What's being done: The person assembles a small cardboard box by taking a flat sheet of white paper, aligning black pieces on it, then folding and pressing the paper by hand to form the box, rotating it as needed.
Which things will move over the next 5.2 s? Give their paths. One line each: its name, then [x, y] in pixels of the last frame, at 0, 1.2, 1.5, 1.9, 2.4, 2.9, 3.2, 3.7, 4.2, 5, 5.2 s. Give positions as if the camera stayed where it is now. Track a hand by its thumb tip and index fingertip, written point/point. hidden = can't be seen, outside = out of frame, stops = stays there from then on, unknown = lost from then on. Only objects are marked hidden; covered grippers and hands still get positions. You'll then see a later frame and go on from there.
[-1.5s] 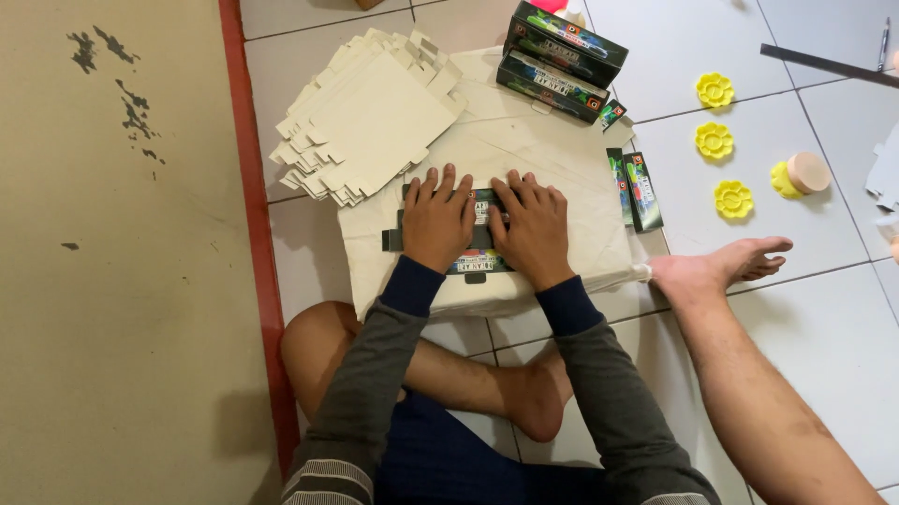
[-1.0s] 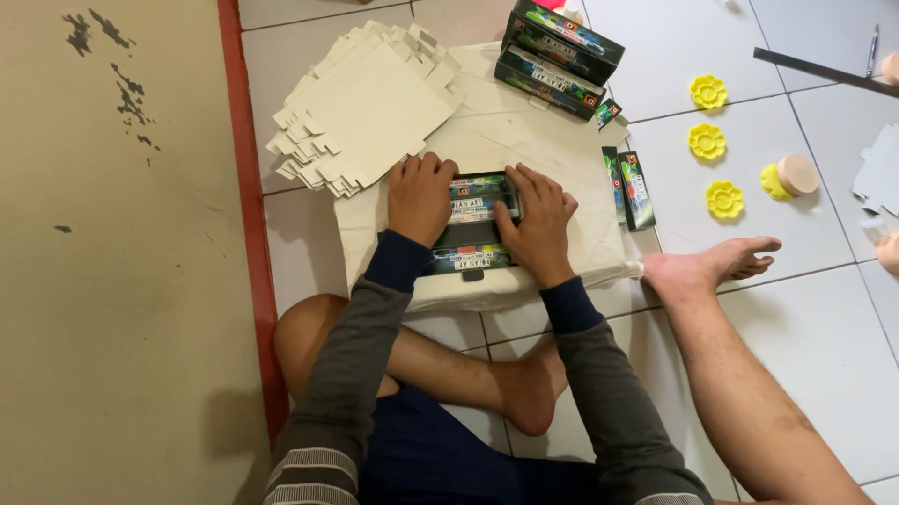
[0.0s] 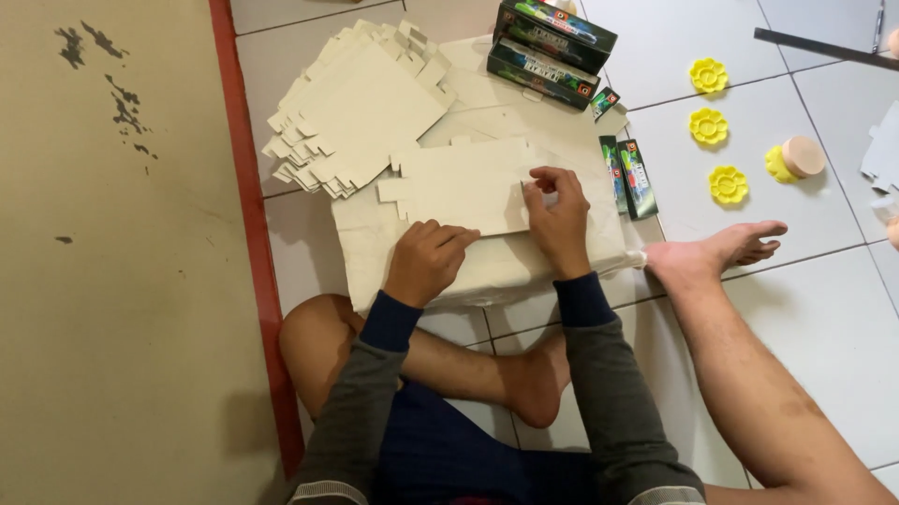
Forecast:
cardboard box blank, printed black on one side and white on the other: [466, 189] [468, 206] [471, 206] [474, 206] [473, 206] [471, 213] [477, 242] [477, 261] [479, 265] [475, 256] [476, 256]
left hand: [463, 237]/[475, 236] [475, 227]/[465, 203] [476, 180]/[466, 180] [475, 182]/[470, 160] [471, 184]/[464, 158] [466, 178]/[466, 153] [457, 213]/[447, 202] [455, 196]/[459, 179] [452, 204]/[462, 201] [455, 215]/[464, 196] [458, 219]/[464, 197]
right hand: [525, 186]/[530, 175] [519, 210]/[522, 202] [520, 213]/[529, 200] [522, 211]/[530, 197] [521, 213]/[529, 198] [526, 213]/[536, 192] [522, 211]/[538, 192] [517, 217]/[521, 198] [519, 216]/[528, 192] [492, 214]/[490, 197] [490, 215]/[489, 198]

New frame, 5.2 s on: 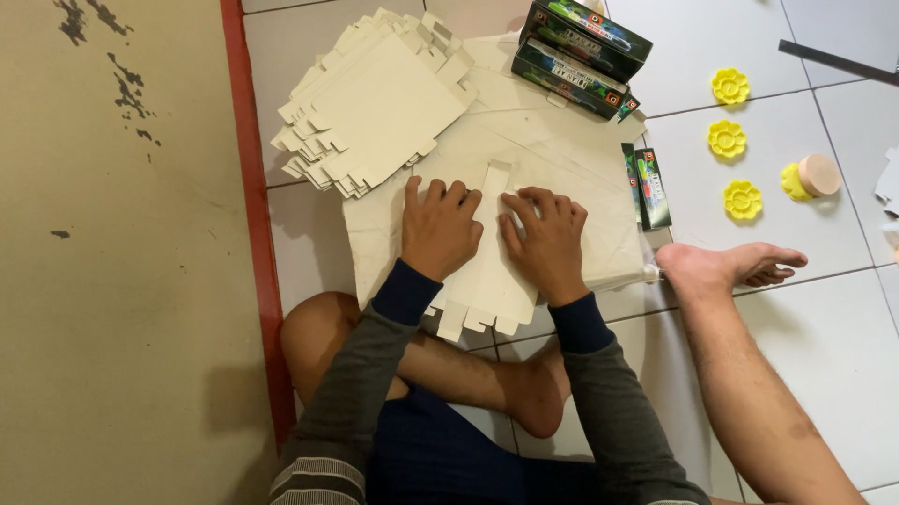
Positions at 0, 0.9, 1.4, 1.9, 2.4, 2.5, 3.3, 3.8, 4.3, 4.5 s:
cardboard box blank, printed black on one side and white on the other: [485, 258] [482, 259] [486, 278] [490, 281] [488, 274] stops
left hand: [469, 218]/[476, 196] [458, 193]/[470, 178] [463, 213]/[475, 180] [478, 204]/[479, 191] [481, 235]/[483, 226] [481, 244]/[482, 232] [491, 243]/[495, 211] [482, 232]/[494, 216] [486, 232]/[500, 217] [488, 231]/[502, 217]
right hand: [502, 217]/[502, 199] [500, 217]/[518, 181] [510, 222]/[514, 189] [499, 225]/[500, 220] [503, 215]/[506, 213] [503, 213]/[506, 209] [504, 214]/[509, 203] [507, 221]/[515, 204] [514, 218]/[514, 218] [512, 220]/[514, 223]

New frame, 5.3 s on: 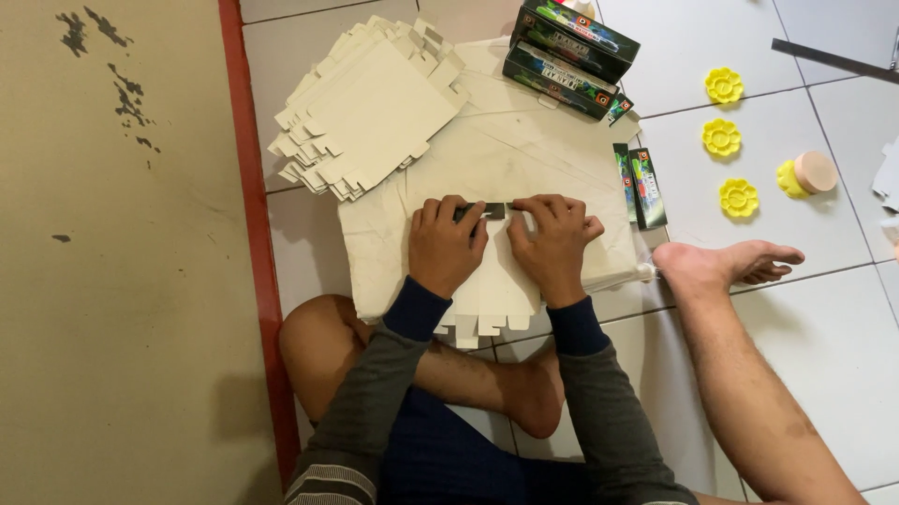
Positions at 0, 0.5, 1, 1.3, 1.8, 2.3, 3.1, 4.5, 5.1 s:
cardboard box blank, printed black on one side and white on the other: [485, 265] [484, 265] [486, 266] [485, 267] [484, 267] [484, 264] [484, 265] [497, 215] [493, 221]
left hand: [482, 220]/[482, 205] [493, 227]/[495, 206] [488, 230]/[495, 204] [486, 228]/[495, 207] [488, 227]/[498, 206] [486, 226]/[500, 204] [491, 231]/[497, 204] [419, 182]/[422, 169] [452, 194]/[434, 157]
right hand: [514, 215]/[516, 200] [505, 214]/[508, 207] [506, 216]/[508, 211] [505, 215]/[507, 210] [505, 220]/[509, 215] [503, 216]/[507, 208] [502, 230]/[502, 207] [509, 208]/[532, 169] [510, 206]/[518, 198]

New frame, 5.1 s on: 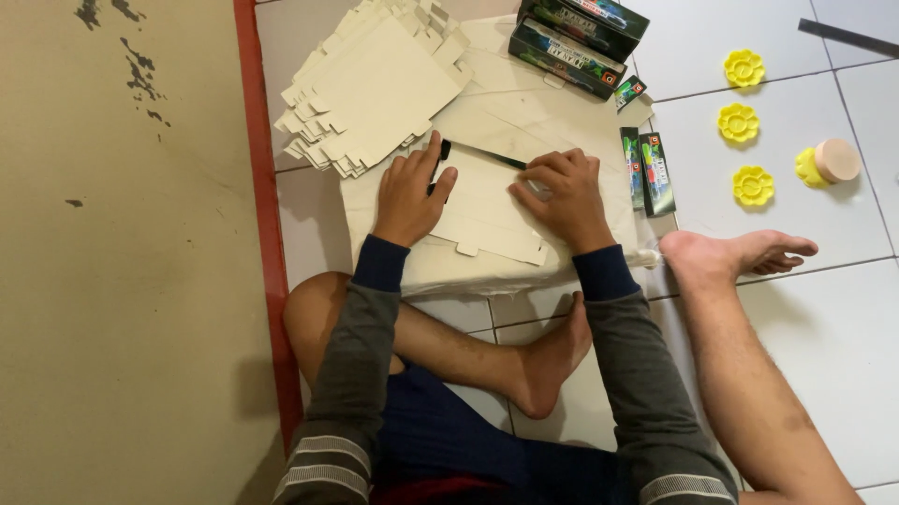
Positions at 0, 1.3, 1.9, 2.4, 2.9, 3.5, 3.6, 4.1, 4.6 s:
cardboard box blank, printed black on one side and white on the other: [494, 201] [492, 215] [497, 222] [513, 230] [532, 224] [534, 225] [533, 227] [538, 234] [539, 236]
left hand: [454, 172]/[437, 135] [461, 188]/[447, 166] [489, 195]/[483, 166] [468, 208]/[459, 213] [505, 198]/[486, 159] [491, 185]/[489, 177] [490, 188]/[488, 177] [491, 180]/[487, 178] [506, 193]/[505, 182]
right hand: [512, 185]/[521, 177] [510, 190]/[503, 181] [497, 203]/[507, 171] [528, 201]/[532, 163] [518, 196]/[508, 163] [526, 190]/[505, 177] [526, 189]/[516, 156] [526, 188]/[532, 167] [523, 192]/[523, 188]

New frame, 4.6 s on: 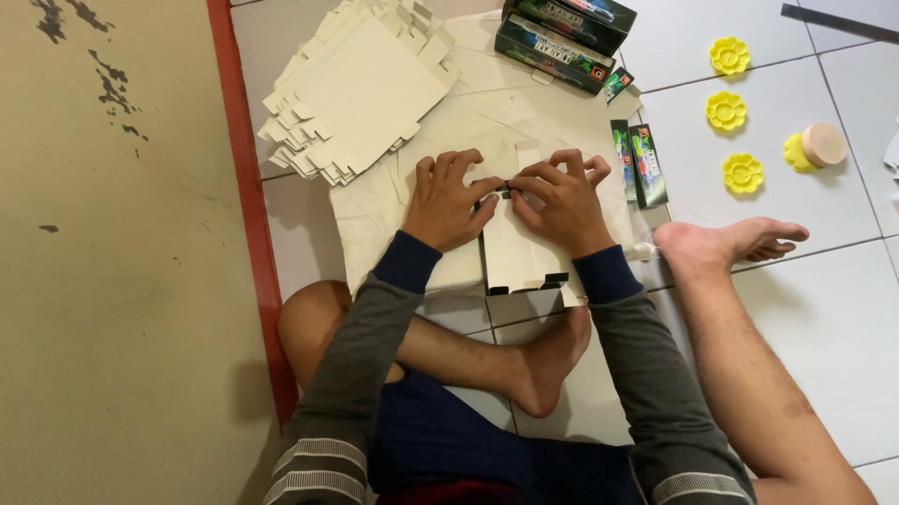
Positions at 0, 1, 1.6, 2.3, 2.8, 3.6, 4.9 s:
cardboard box blank, printed black on one side and white on the other: [531, 236] [528, 236] [528, 241] [526, 232] [524, 223] [514, 203] [507, 184]
left hand: [496, 195]/[495, 184] [497, 200]/[495, 191] [503, 202]/[496, 190] [512, 201]/[511, 193] [506, 199]/[505, 189] [475, 159]/[470, 161] [451, 153]/[442, 134]
right hand: [513, 192]/[513, 189] [537, 181]/[526, 157] [515, 217]/[513, 177] [549, 193]/[544, 187] [556, 187]/[556, 158] [556, 204]/[564, 192] [555, 210]/[537, 217]

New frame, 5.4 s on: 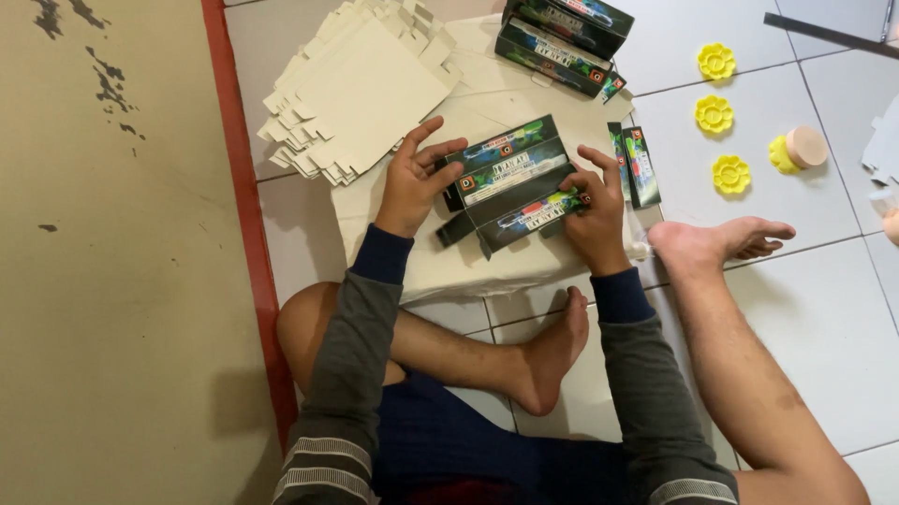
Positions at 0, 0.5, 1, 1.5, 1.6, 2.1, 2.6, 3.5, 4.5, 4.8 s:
cardboard box blank, printed black on one side and white on the other: [508, 185] [524, 179] [508, 181] [499, 184] [498, 188] [494, 177] [479, 200] [484, 194] [461, 185] [462, 184]
left hand: [463, 168]/[438, 115] [473, 191]/[482, 172] [441, 165]/[445, 149] [459, 179]/[468, 144] [472, 193]/[431, 130] [442, 213]/[468, 185] [461, 257]/[453, 226] [500, 251]/[483, 182] [423, 207]/[422, 206] [452, 221]/[457, 205]
right hand: [564, 194]/[562, 190] [572, 185]/[578, 182] [566, 207]/[547, 198] [554, 211]/[546, 214] [551, 210]/[546, 215] [548, 212]/[544, 201] [535, 211]/[521, 195] [525, 219]/[517, 197] [513, 203]/[521, 182] [510, 213]/[516, 199]

